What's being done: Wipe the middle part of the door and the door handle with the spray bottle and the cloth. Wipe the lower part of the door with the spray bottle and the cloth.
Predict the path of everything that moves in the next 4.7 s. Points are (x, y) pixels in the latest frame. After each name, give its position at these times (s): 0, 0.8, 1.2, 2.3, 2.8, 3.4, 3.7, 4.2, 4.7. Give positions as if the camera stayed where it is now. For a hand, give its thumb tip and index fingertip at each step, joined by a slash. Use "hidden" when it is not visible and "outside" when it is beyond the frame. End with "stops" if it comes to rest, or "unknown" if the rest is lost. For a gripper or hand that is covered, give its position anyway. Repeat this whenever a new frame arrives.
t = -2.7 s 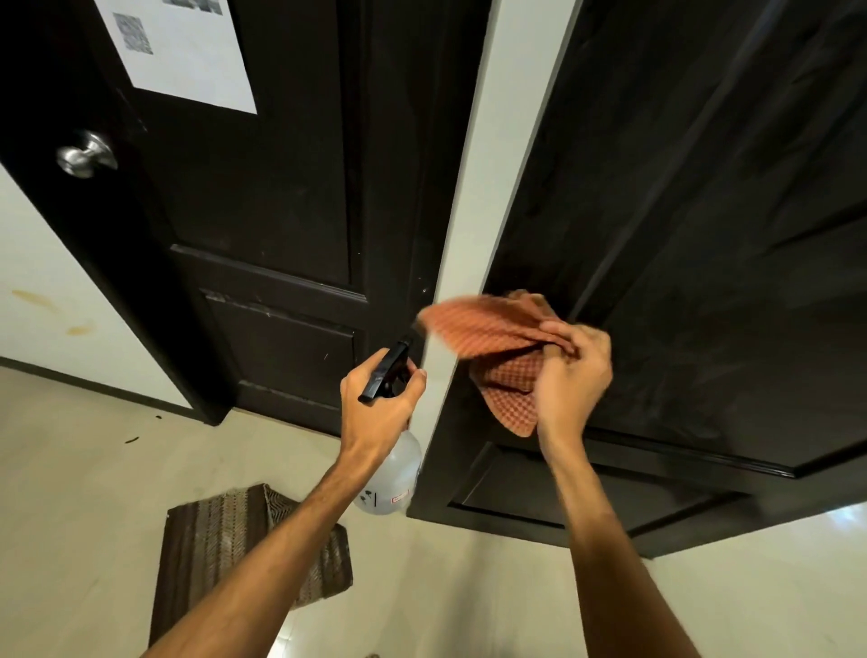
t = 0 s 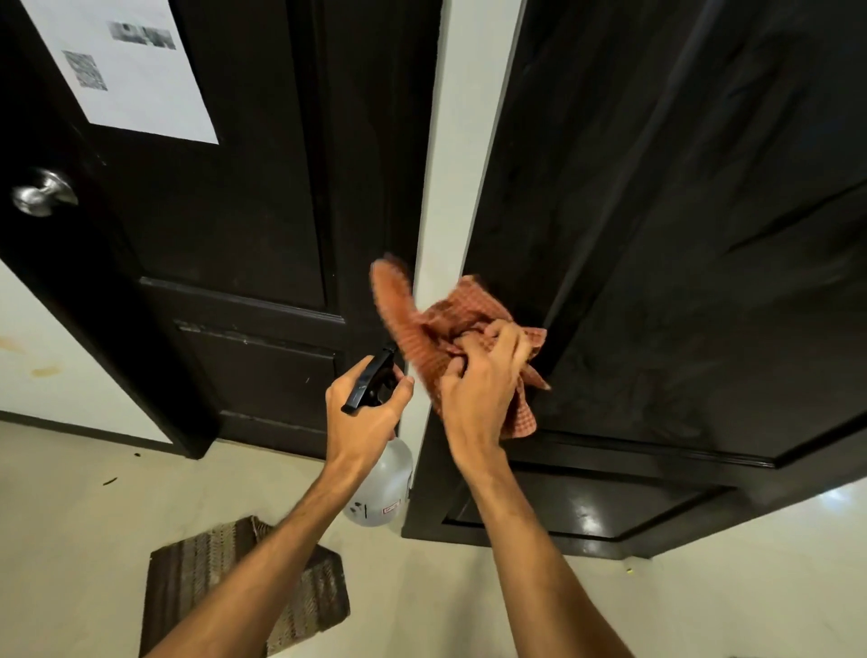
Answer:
translucent spray bottle with black trigger: (381, 463) (404, 461) (404, 465) (402, 483) (423, 481) (412, 502) (397, 507) (387, 595) outside
orange checkered cloth: (458, 342) (507, 373) (469, 378) (482, 405) (577, 406) (492, 363) (491, 371) (541, 519) outside
dark paneled door with silver knob: (657, 278) (657, 278) (657, 278) (657, 278) (657, 278) (671, 293) (670, 305) (719, 387) outside
left hand: (409, 375)/(398, 375) (434, 374)/(426, 381) (431, 378)/(424, 374) (432, 390)/(419, 387) (448, 392)/(443, 393) (436, 403)/(432, 403) (432, 411)/(427, 414) (435, 497)/(429, 501) outside
right hand: (467, 359)/(463, 343) (465, 377)/(461, 362) (506, 382)/(493, 367) (506, 407)/(497, 395) (598, 404)/(619, 378) (464, 380)/(479, 347) (463, 386)/(486, 355) (509, 539)/(545, 511) outside

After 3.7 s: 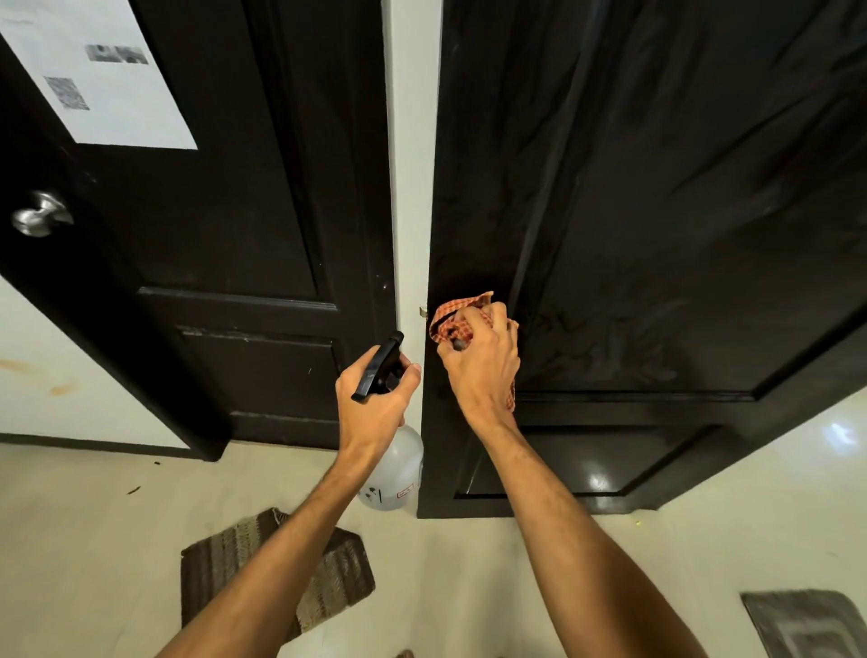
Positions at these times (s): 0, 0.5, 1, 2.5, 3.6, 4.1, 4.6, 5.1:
translucent spray bottle with black trigger: (392, 449) (389, 523) outside outside outside outside outside outside
orange checkered cloth: (469, 327) (519, 444) outside outside hidden hidden hidden hidden
dark paneled door with silver knob: (630, 251) (672, 313) outside outside outside stops
left hand: (415, 364)/(410, 366) (424, 437)/(419, 440) (533, 602)/(536, 601) outside outside outside unknown
right hand: (444, 344)/(463, 313) (493, 466)/(522, 437) outside outside unknown

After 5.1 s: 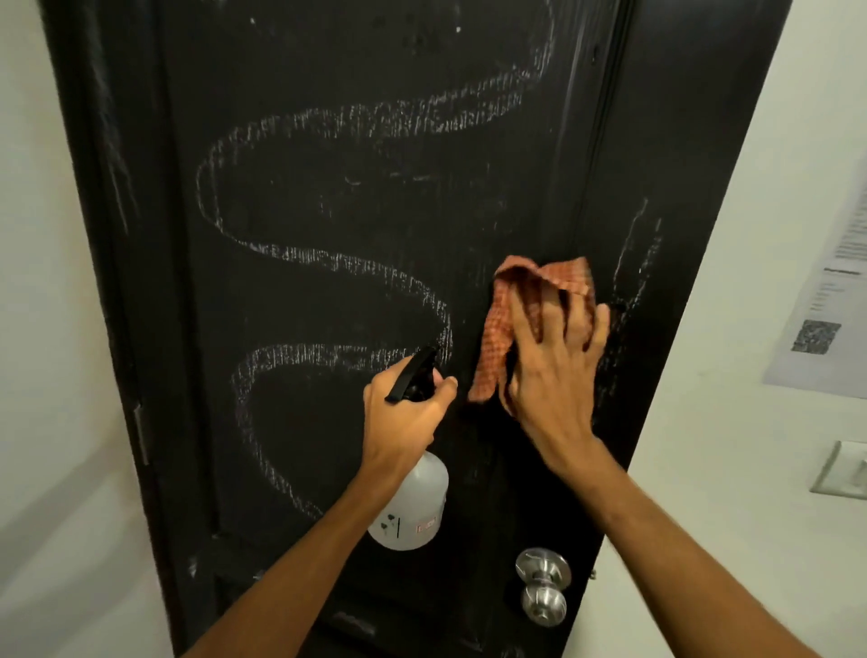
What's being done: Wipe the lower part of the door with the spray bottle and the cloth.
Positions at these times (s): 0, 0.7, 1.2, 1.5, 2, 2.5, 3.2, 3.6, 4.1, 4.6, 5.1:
translucent spray bottle with black trigger: (416, 478) (312, 337) (261, 235) (254, 210) (224, 151) (138, 60) outside outside outside outside outside
orange checkered cloth: (531, 317) (476, 196) (374, 148) (367, 105) (356, 18) outside outside outside outside outside outside
left hand: (446, 381)/(439, 394) (355, 240)/(346, 248) (298, 134)/(290, 147) (293, 110)/(286, 121) (255, 42)/(251, 56) outside outside outside outside outside outside
right hand: (516, 347)/(526, 290) (477, 207)/(508, 140) (349, 154)/(364, 91) (362, 107)/(343, 55) (333, 16)/outside outside outside outside outside outside outside

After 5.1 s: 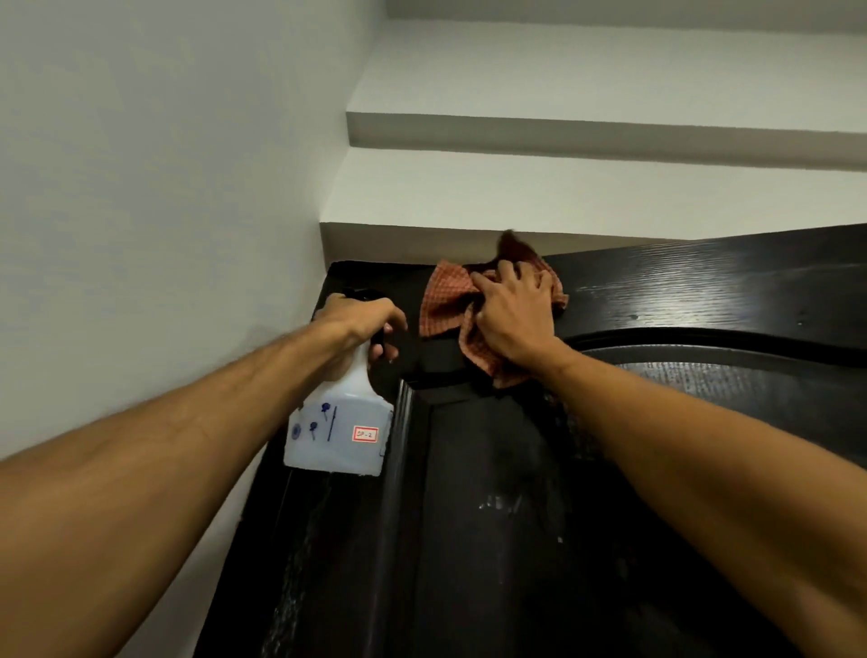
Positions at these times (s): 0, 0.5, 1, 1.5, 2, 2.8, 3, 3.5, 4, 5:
translucent spray bottle with black trigger: (344, 404) (506, 388) (566, 372) (484, 372) (589, 366) (853, 363) (857, 387) (819, 456) (580, 442) (214, 532)
orange checkered cloth: (492, 305) (660, 332) (701, 303) (570, 312) (726, 290) outside outside outside (781, 325) (373, 395)
left hand: (401, 321)/(393, 327) (566, 298)/(555, 308) (626, 285)/(610, 286) (545, 291)/(530, 293) (648, 281)/(638, 284) outside outside outside/(866, 365) (650, 347)/(635, 356) (302, 419)/(299, 417)
right hand: (480, 307)/(478, 281) (645, 326)/(624, 292) (668, 299)/(671, 276) (563, 297)/(542, 272) (712, 290)/(694, 270) outside outside outside (759, 321)/(741, 299) (354, 417)/(359, 390)

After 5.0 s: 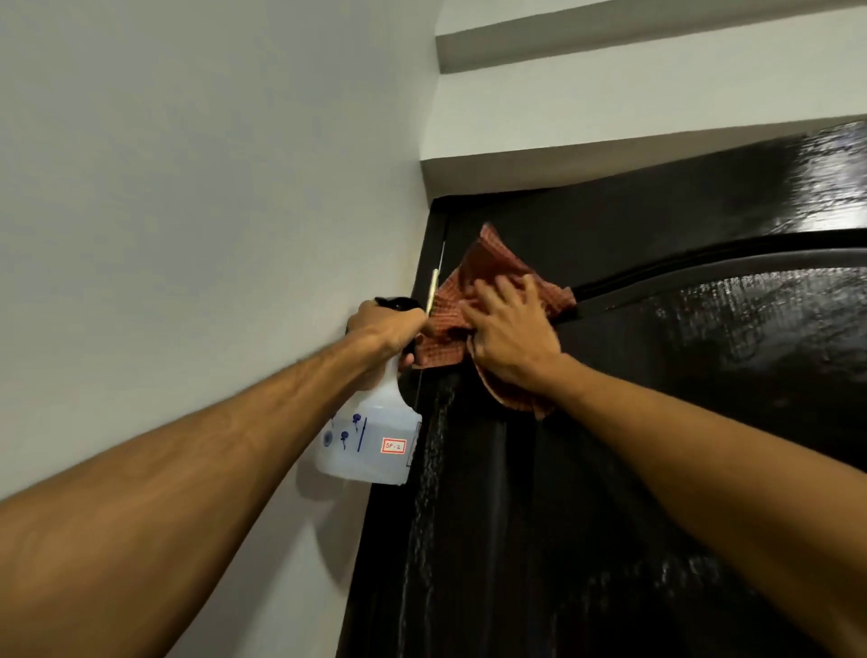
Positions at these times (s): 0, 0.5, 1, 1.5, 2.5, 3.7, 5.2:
translucent spray bottle with black trigger: (375, 417) (377, 435) (522, 448) (736, 462) outside (520, 521) outside
orange checkered cloth: (485, 315) (482, 462) (751, 328) outside outside (742, 338) (718, 577)
left hand: (430, 334)/(426, 333) (441, 350)/(436, 350) (588, 341)/(573, 350) (819, 348)/(810, 364) outside (580, 408)/(575, 418) (655, 526)/(645, 540)
right hand: (471, 333)/(472, 312) (491, 481)/(466, 458) (752, 344)/(718, 306) outside outside (717, 366)/(694, 322) (744, 617)/(682, 560)

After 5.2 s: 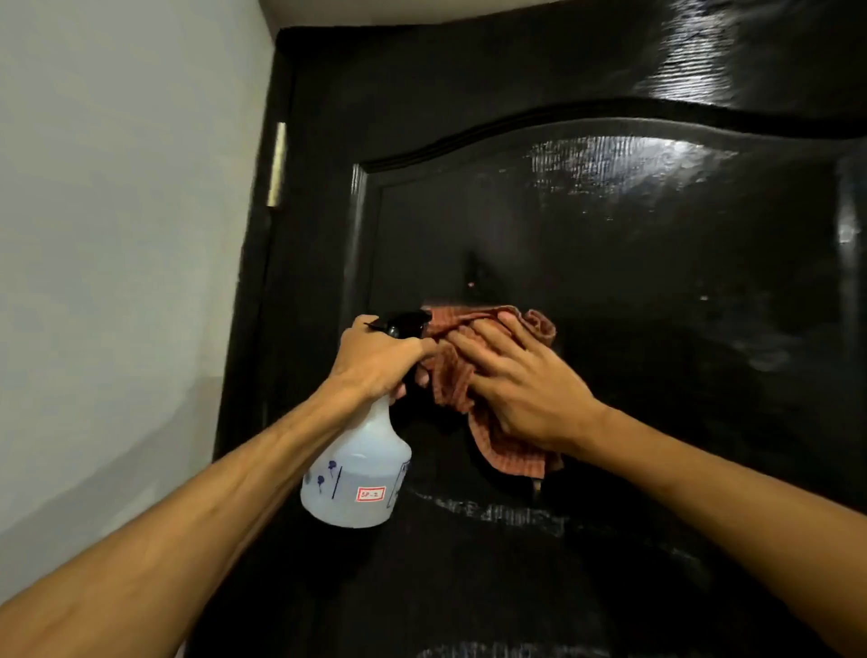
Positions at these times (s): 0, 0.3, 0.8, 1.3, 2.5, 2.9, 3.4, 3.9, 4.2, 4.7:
translucent spray bottle with black trigger: (364, 450) (472, 443) (649, 434) (653, 446) (180, 566) (148, 622) (224, 653) outside outside outside
orange checkered cloth: (488, 380) (640, 328) outside (806, 379) (331, 336) (277, 418) (401, 505) (619, 399) (757, 462) outside
left hand: (434, 346)/(429, 357) (540, 336)/(531, 348) (740, 323)/(723, 335) (730, 327)/(709, 344) (242, 428)/(238, 441) (213, 478)/(204, 492) (287, 499)/(281, 508) (444, 517)/(437, 534) (580, 538)/(577, 562) (814, 565)/(803, 593)
right hand: (496, 401)/(469, 373) (633, 367)/(614, 343) outside (770, 398)/(740, 339) (316, 379)/(300, 334) (268, 468)/(239, 432) (414, 522)/(375, 482) (602, 451)/(574, 389) (759, 487)/(731, 419) outside/(860, 526)

